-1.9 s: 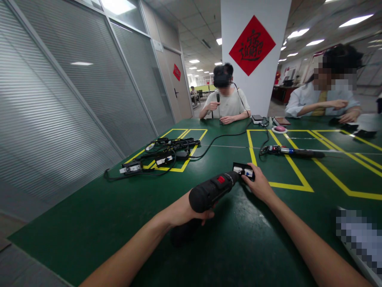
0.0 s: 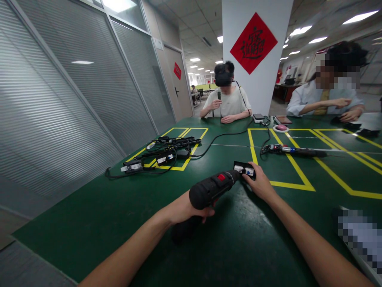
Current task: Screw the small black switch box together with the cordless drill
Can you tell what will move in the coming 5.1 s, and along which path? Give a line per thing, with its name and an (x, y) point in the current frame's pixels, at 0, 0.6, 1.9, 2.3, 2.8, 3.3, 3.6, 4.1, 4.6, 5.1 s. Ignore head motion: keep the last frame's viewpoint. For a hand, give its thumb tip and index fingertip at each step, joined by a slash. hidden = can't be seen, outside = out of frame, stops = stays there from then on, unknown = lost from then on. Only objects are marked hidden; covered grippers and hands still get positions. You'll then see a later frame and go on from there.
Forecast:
left hand: (216, 215)/(217, 201) (217, 215)/(217, 202) (217, 215)/(217, 203) (216, 215)/(219, 199) (216, 214)/(217, 201) (216, 212)/(216, 201) (216, 213)/(215, 202) (216, 214)/(218, 200) (215, 212)/(217, 199) (215, 211)/(219, 191)

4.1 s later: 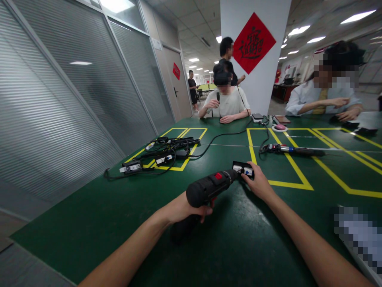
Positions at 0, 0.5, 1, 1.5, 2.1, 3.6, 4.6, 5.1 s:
left hand: (214, 214)/(217, 200) (213, 213)/(216, 199) (213, 211)/(218, 191) (213, 214)/(215, 201) (213, 211)/(216, 198) stops

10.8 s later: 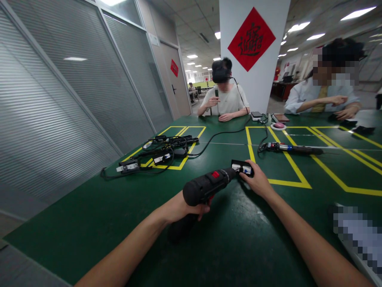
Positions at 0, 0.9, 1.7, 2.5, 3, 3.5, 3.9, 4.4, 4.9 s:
left hand: (212, 211)/(213, 199) (210, 211)/(216, 191) (211, 210)/(215, 196) (210, 209)/(213, 196) (211, 211)/(214, 197) (210, 211)/(213, 198) (206, 209)/(211, 196) (201, 209)/(208, 196) (200, 211)/(208, 197)

